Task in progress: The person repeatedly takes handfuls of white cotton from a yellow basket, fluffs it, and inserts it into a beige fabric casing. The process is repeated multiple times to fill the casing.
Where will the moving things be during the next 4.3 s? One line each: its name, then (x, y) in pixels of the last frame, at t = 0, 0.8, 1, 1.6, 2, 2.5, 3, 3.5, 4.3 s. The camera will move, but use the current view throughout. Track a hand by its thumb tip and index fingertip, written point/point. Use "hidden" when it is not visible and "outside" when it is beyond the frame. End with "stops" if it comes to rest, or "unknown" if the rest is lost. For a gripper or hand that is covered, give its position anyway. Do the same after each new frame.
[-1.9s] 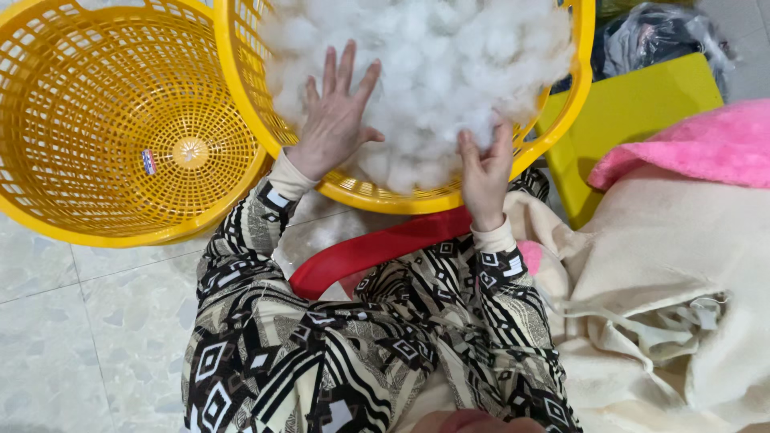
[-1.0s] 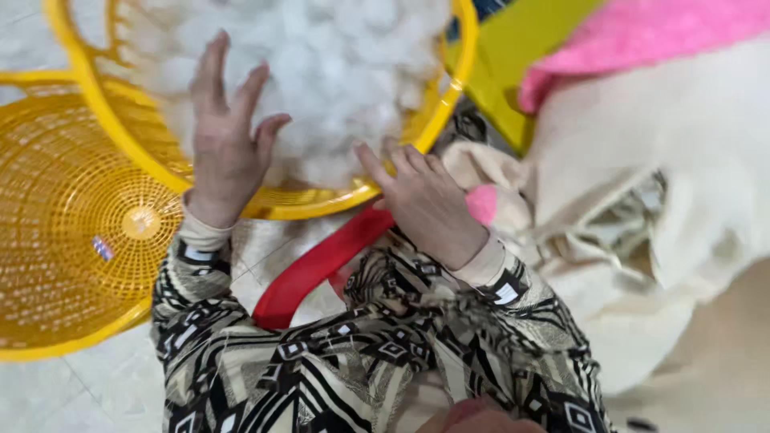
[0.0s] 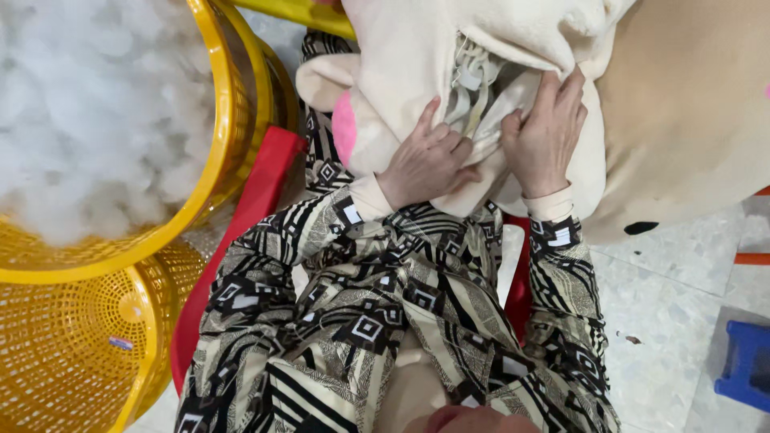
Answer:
beige plush fabric casing: (475, 84) (487, 95) (489, 84) (494, 60) (490, 46) (486, 64) (480, 58) (493, 71) (477, 78)
clump of white cotton: hidden hidden hidden hidden hidden (420, 85) (448, 81) (433, 63) (509, 63)
left hand: (482, 176)/(466, 144) (514, 81)/(524, 58) (517, 80)/(526, 59) (484, 102)/(489, 87) (432, 98)/(459, 75) (417, 95)/(433, 73) (433, 111)/(469, 73) (423, 130)/(448, 40) (473, 43)/outside
right hand: (520, 115)/(549, 69) (587, 30)/(599, 7) outside outside outside (517, 90)/(517, 90) (524, 105)/(530, 77) (432, 111)/(455, 62) (536, 102)/(528, 70)

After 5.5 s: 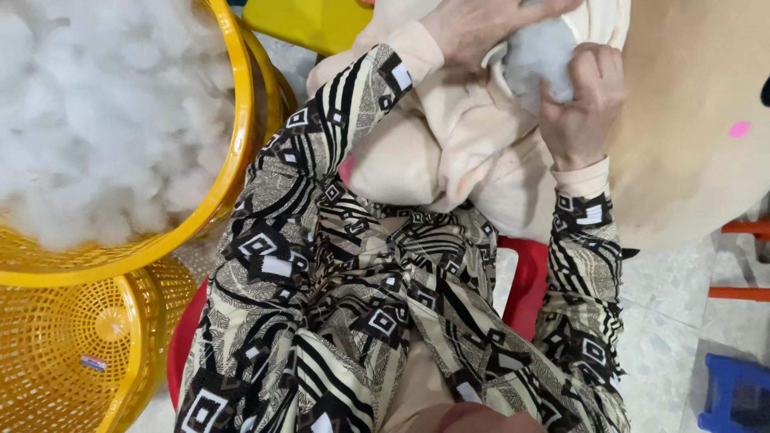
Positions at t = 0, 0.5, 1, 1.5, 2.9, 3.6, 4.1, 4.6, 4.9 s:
beige plush fabric casing: (481, 114) (478, 124) (490, 98) (503, 70) stops
clump of white cotton: (541, 60) (568, 111) (752, 297) (235, 17) (49, 174) (106, 79) (181, 128) (191, 90) (184, 98)
left hand: (476, 80)/(568, 5) (472, 100)/(559, 20) unknown
right hand: (539, 87)/(563, 77) (618, 133)/(626, 147) (752, 194)/outside (319, 3)/outside (153, 86)/(95, 58) (73, 38)/outside (172, 126)/(148, 95) (186, 93)/(165, 44) (175, 99)/(159, 16)

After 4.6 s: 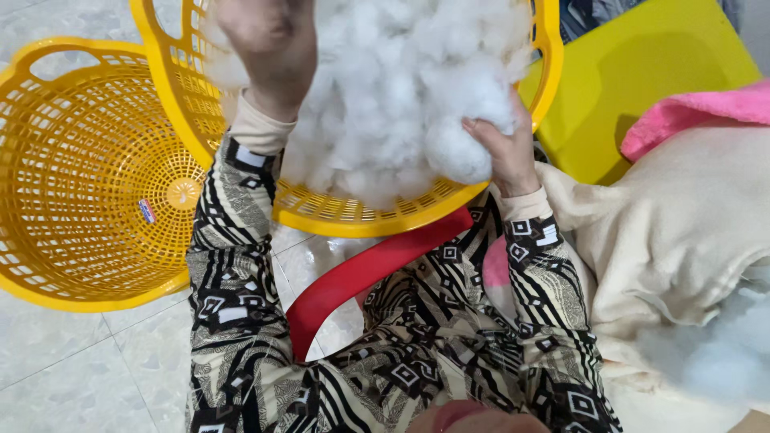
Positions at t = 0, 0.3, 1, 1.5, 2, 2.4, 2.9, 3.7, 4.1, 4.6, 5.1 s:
clump of white cotton: (467, 123) (462, 128) (414, 142) (404, 115) (375, 165) (367, 191) (340, 147) (406, 126) (369, 146) (373, 175) (344, 150)
left hand: outside (399, 108)/(403, 28) (234, 55)/(225, 44) (396, 178)/(356, 64) (385, 146)/(381, 113) (364, 169)/(364, 155) (314, 136)/(302, 110) (215, 89)/(188, 78) (361, 178)/(349, 96) (376, 173)/(380, 157) (333, 160)/(337, 140)
right hand: (464, 124)/(477, 79) (462, 128)/(496, 61) (413, 145)/(414, 115) (410, 137)/(426, 102) (388, 151)/(400, 136) (460, 129)/(454, 132) (351, 170)/(365, 65) (400, 151)/(403, 137) (393, 150)/(389, 143) (421, 134)/(417, 134) (396, 100)/(402, 38)

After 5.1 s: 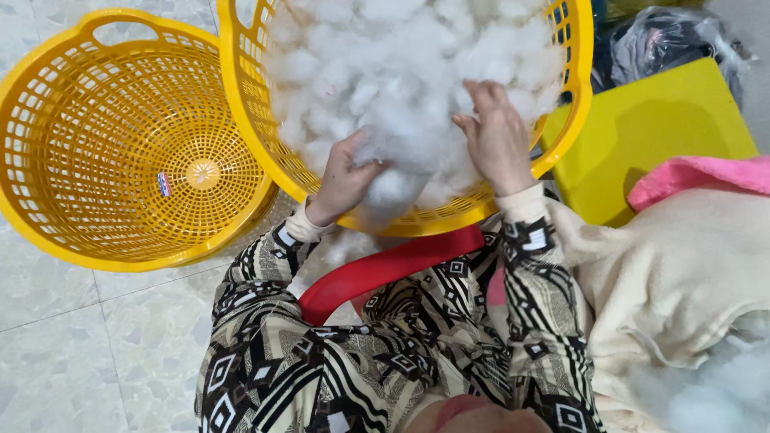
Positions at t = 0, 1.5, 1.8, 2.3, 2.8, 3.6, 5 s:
clump of white cotton: (395, 156) (424, 170) (415, 189) (410, 176) (407, 164) (453, 164) (391, 161)
left hand: (383, 163)/(391, 146) (425, 199)/(433, 119) (415, 188)/(427, 171) (402, 179)/(416, 155) (372, 164)/(395, 101) (350, 37)/(355, 17) (391, 150)/(391, 137)
right hand: (453, 120)/(472, 70) (444, 172)/(442, 154) (446, 164)/(444, 155) (497, 92)/(545, 41) (406, 186)/(423, 130) (445, 176)/(447, 161) (546, 111)/(545, 104)

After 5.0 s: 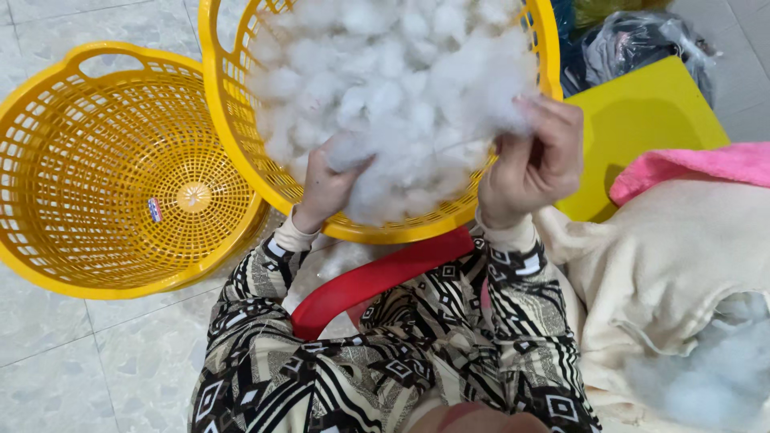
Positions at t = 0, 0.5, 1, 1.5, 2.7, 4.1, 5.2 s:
clump of white cotton: (373, 168) (298, 131) (378, 169) (444, 172) (366, 182) (430, 176) (392, 184)
left hand: (372, 158)/(371, 145) (304, 129)/(302, 113) (343, 134)/(367, 135) (320, 77)/(311, 9) (368, 170)/(361, 144) (388, 130)/(387, 80) (390, 185)/(390, 161)
right hand: (511, 106)/(509, 99) (444, 110)/(455, 67) (380, 183)/(378, 161) (431, 168)/(432, 152) (516, 101)/(525, 83) (412, 177)/(443, 154) (470, 128)/(486, 105)

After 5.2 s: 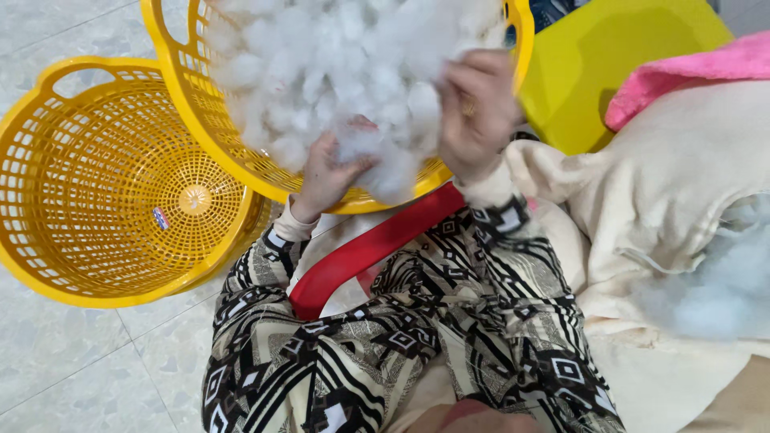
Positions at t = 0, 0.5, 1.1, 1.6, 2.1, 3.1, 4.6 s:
clump of white cotton: (375, 159) (370, 159) (426, 136) (376, 156) (337, 138) (379, 139) (380, 118)
left hand: (373, 160)/(369, 134) (349, 130)/(364, 128) (334, 123)/(295, 53) (388, 149)/(385, 115) (325, 116)/(318, 91) (306, 149)/(292, 68) (386, 136)/(359, 59)
right hand: (437, 83)/(448, 54) (381, 160)/(365, 120) (427, 115)/(425, 98) (398, 140)/(396, 125) (463, 79)/(479, 27) (388, 136)/(382, 116) (400, 119)/(394, 80)

